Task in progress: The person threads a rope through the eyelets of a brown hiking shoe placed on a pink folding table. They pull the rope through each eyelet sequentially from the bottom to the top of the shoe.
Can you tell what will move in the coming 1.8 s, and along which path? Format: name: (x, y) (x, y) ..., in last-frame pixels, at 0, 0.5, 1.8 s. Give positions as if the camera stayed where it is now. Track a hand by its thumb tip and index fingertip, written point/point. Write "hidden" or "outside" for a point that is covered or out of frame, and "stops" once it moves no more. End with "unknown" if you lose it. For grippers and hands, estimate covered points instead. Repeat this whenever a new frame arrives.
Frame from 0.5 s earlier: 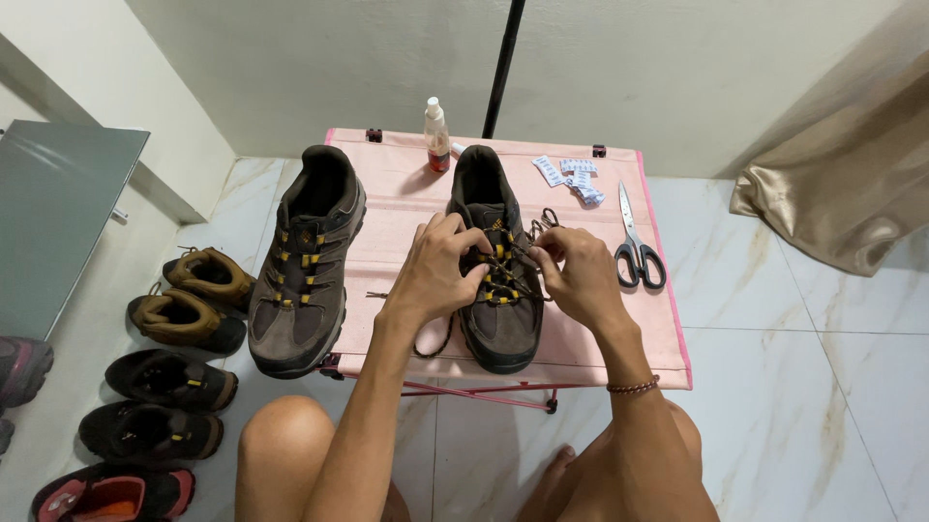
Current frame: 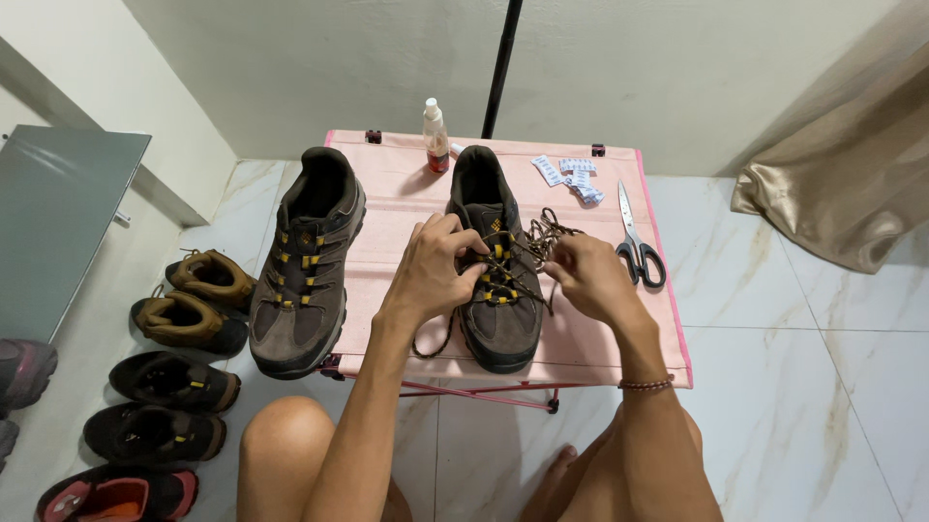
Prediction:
brown speckled shoelace: (528, 252) (520, 251) (514, 273)
right hand: (547, 270)/(555, 269) (525, 255)/(532, 232) (522, 277)/(523, 272)

